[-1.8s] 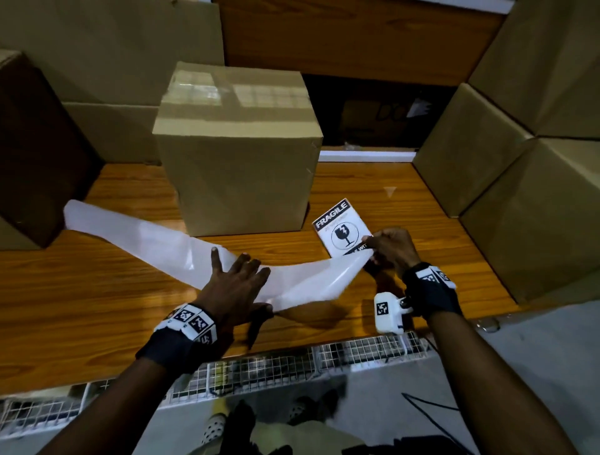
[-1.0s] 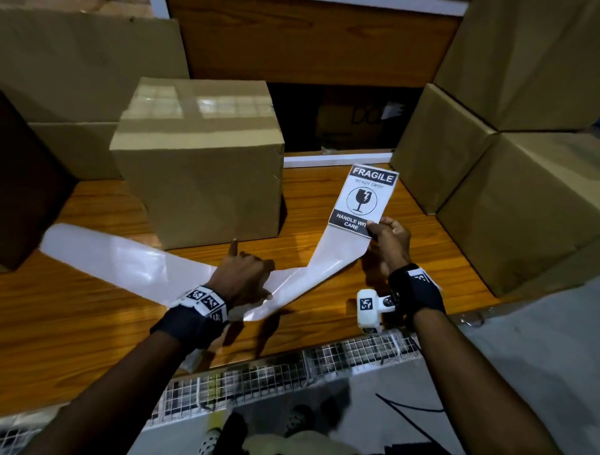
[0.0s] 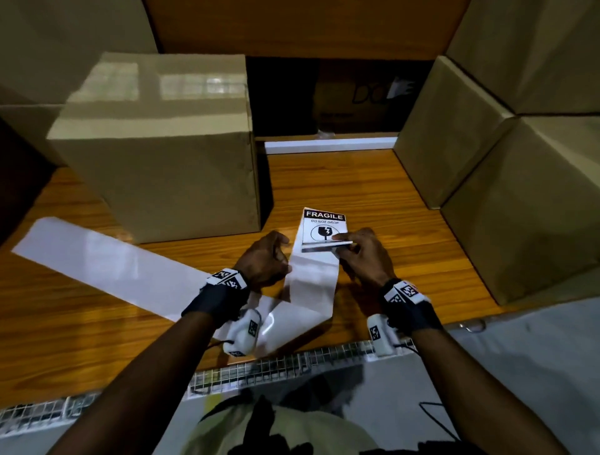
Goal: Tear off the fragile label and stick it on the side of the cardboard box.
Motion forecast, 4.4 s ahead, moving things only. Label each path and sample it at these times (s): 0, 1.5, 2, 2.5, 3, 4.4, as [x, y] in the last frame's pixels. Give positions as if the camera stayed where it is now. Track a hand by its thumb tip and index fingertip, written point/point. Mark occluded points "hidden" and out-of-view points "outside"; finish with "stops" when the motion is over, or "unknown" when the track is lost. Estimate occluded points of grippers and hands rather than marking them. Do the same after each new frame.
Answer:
strip of fragile labels on white backing: [291, 314] [244, 290] [284, 258] [295, 235] [299, 232] [306, 218]
fragile label sticker: hidden hidden [327, 203] [335, 215] [334, 217] [339, 211]
fragile label sticker: hidden hidden [351, 262] [364, 286] [358, 284] [355, 277]
left hand: [289, 272]/[287, 244] [324, 188]/[320, 161] [311, 232]/[299, 198] [307, 186]/[302, 188] [316, 174]/[315, 185] [318, 173]/[315, 186]
right hand: [335, 247]/[335, 239] [391, 186]/[374, 197] [346, 210]/[347, 195] [358, 236]/[356, 206] [329, 197]/[327, 179] [358, 227]/[357, 224]

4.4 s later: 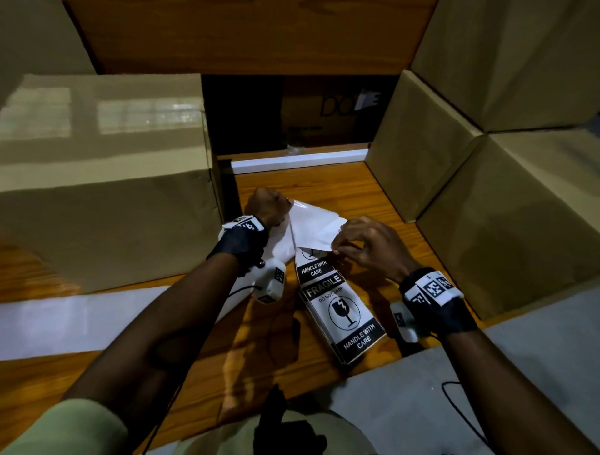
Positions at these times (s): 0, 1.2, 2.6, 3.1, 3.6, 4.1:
strip of fragile labels on white backing: [281, 242] [314, 233] [309, 220] stops
fragile label sticker: [316, 239] [401, 280] [115, 279] [30, 275] [47, 256] [55, 250]
left hand: [291, 197]/[288, 212] [298, 200]/[288, 211] [59, 285]/[58, 272] outside outside [7, 245]/outside
right hand: [338, 255]/[337, 252] [440, 268]/[445, 266] [158, 260]/[158, 255] [76, 263]/[83, 250] [94, 246]/[102, 235] [100, 241]/[106, 232]

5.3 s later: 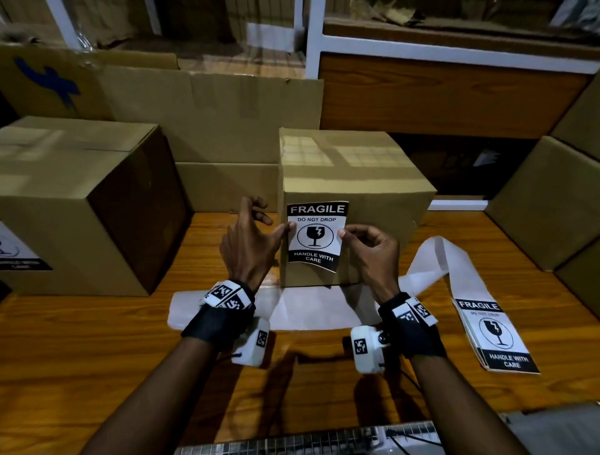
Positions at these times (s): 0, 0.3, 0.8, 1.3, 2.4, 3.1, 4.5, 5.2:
cardboard box with wide tape: [352, 202] [352, 202] [353, 202] [353, 205] [351, 202] [354, 201] [200, 286] outside
fragile label sticker: [316, 235] [316, 235] [317, 236] [316, 233] [322, 232] [320, 233] [100, 386] outside
left hand: [294, 222]/[263, 205] [296, 221]/[268, 197] [304, 216]/[296, 182] [301, 231]/[281, 171] [318, 205]/[301, 181] [301, 263]/[282, 185] [45, 360]/outside outside
right hand: [343, 234]/[346, 229] [341, 231]/[346, 228] [342, 212]/[370, 197] [333, 232]/[389, 189] [336, 200]/[364, 180] [327, 257]/[354, 198] [282, 312]/[310, 237] outside

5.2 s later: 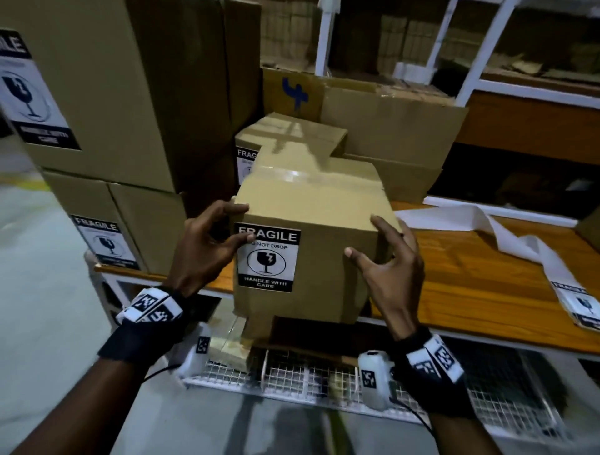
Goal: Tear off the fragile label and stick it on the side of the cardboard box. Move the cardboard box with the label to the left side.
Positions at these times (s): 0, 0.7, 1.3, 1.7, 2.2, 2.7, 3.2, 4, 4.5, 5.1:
cardboard box with wide tape: [311, 235] [281, 227] [269, 225] [248, 221] stops
cardboard box with clear tape: outside outside outside outside outside outside outside outside [593, 251] [457, 219]
fragile label sticker: [266, 258] [227, 239] [223, 235] [217, 235] stops
left hand: [255, 237]/[247, 209] [205, 232]/[203, 202] [228, 249]/[215, 210] [371, 343]/[375, 315] outside outside outside outside outside [486, 248]/[487, 209]
right hand: [351, 253]/[372, 220] [297, 245]/[314, 215] [299, 246]/[329, 208] [417, 328]/[420, 313] outside outside outside outside outside [530, 237]/[549, 204]

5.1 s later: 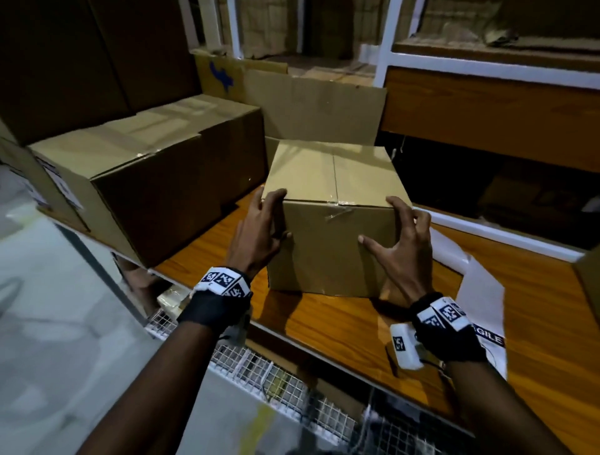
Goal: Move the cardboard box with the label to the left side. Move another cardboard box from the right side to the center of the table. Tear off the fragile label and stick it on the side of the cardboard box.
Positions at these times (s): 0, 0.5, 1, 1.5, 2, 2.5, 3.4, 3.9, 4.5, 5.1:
strip of fragile labels on white backing: [469, 272] [467, 261] [490, 269] [495, 272] [489, 278] [497, 280] [491, 283] [494, 292] [482, 286] [480, 278]
fragile label sticker: hidden [464, 347] [465, 358] [457, 366] [475, 371] [481, 373] [481, 372] [475, 368] [506, 356] [511, 362]
left hand: [289, 238]/[285, 192] [362, 314]/[362, 288] [453, 322]/[441, 315] [464, 316]/[451, 319] [479, 313]/[469, 321] [496, 309]/[484, 319] [500, 314]/[503, 319] [474, 312]/[472, 317] [477, 286]/[468, 265] [480, 330]/[482, 313]
right hand: [361, 238]/[390, 200] [450, 313]/[465, 298] [488, 348]/[495, 335] [484, 354]/[482, 317] [513, 346]/[509, 335] [512, 341]/[514, 324] [517, 340]/[518, 338] [535, 362]/[532, 362] [564, 396]/[557, 384] [586, 402]/[580, 391]

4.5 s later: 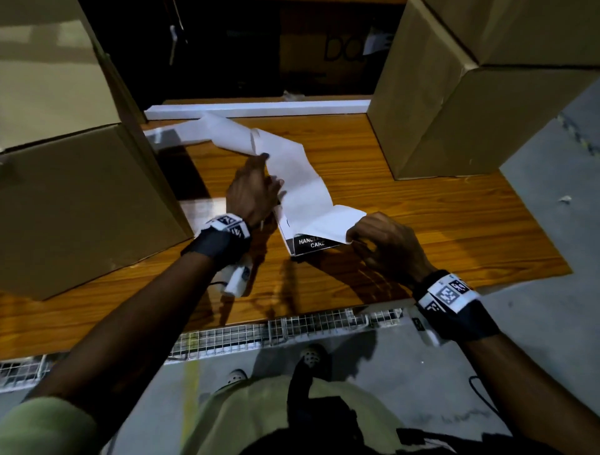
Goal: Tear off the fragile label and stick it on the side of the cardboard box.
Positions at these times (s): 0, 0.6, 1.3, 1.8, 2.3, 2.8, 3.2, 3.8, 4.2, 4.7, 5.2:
strip of fragile labels on white backing: [291, 174] [290, 164] [286, 154] stops
fragile label sticker: [328, 227] [332, 232] [349, 234] [312, 235] [151, 308] outside outside outside outside outside outside
left hand: [279, 178]/[267, 159] [300, 218]/[301, 199] [324, 184]/[326, 186] [299, 231]/[292, 225] [118, 304]/[112, 307] outside outside outside outside outside outside
right hand: [361, 246]/[353, 241] [373, 245]/[364, 242] [383, 213]/[374, 206] [332, 214]/[318, 187] [194, 236]/[176, 168] [13, 326]/[13, 321] outside [3, 229]/[8, 218] [8, 226]/[8, 217] [10, 222]/[5, 216] [5, 216]/[8, 205]

